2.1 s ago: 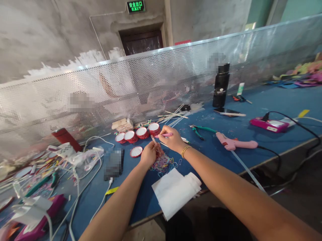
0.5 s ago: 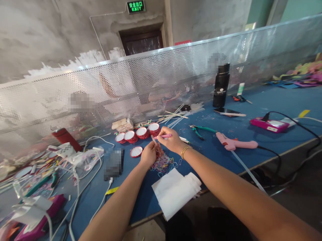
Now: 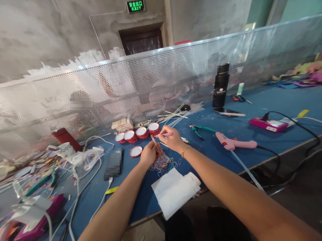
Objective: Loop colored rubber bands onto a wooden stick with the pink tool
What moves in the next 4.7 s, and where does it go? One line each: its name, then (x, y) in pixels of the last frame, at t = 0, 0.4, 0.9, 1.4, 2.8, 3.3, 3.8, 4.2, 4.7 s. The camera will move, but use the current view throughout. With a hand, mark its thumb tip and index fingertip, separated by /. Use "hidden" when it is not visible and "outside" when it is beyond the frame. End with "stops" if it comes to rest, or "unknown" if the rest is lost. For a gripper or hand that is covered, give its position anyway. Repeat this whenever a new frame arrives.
right hand: (160, 135)/(163, 137) (158, 134)/(157, 133) (158, 134)/(158, 134) (158, 135)/(160, 137) stops

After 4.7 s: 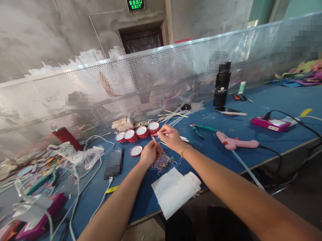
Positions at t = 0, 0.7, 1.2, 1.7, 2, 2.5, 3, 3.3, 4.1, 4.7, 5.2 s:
left hand: (159, 142)/(159, 147) (159, 142)/(160, 147) (159, 143)/(160, 148) (158, 145)/(161, 148) (160, 143)/(161, 147) (156, 146)/(156, 141) (156, 152)/(159, 153) (156, 149)/(157, 146) (156, 142)/(159, 147) (155, 141)/(158, 147) (158, 146)/(160, 151)
right hand: (158, 132)/(160, 135) (158, 132)/(160, 134) (158, 131)/(161, 135) (156, 140)/(156, 136) (156, 139)/(157, 135) (159, 133)/(161, 128) (159, 135)/(159, 131) (157, 135)/(158, 131) (158, 130)/(157, 133) (158, 132)/(156, 134) (158, 134)/(158, 135)

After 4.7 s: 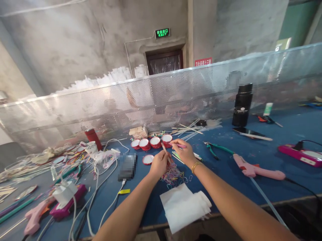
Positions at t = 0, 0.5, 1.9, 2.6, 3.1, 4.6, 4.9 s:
right hand: (173, 144)/(170, 145) (172, 145)/(171, 146) (172, 147)/(173, 150) stops

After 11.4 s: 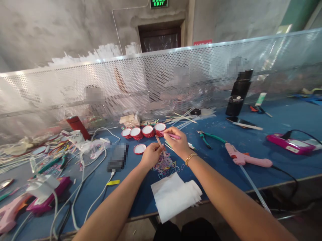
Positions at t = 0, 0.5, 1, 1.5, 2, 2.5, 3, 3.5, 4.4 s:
left hand: (163, 146)/(164, 151) (166, 142)/(166, 150) (163, 139)/(164, 145) (166, 145)/(165, 152) (165, 149)/(165, 155) stops
right hand: (165, 134)/(165, 136) (164, 133)/(163, 134) (168, 131)/(164, 134) (167, 136)/(168, 139) (167, 137)/(170, 141) stops

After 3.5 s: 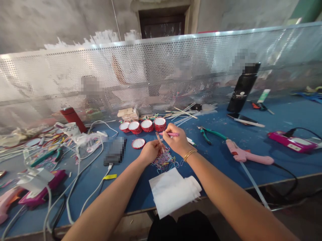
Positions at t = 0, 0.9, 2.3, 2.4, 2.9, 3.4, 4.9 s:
pink pen-like tool: (170, 134) (170, 135) (171, 127) (170, 129) (170, 133) stops
right hand: (164, 133)/(168, 136) (164, 133)/(168, 137) (165, 129)/(165, 128) (164, 130)/(165, 128) (163, 132)/(167, 136) stops

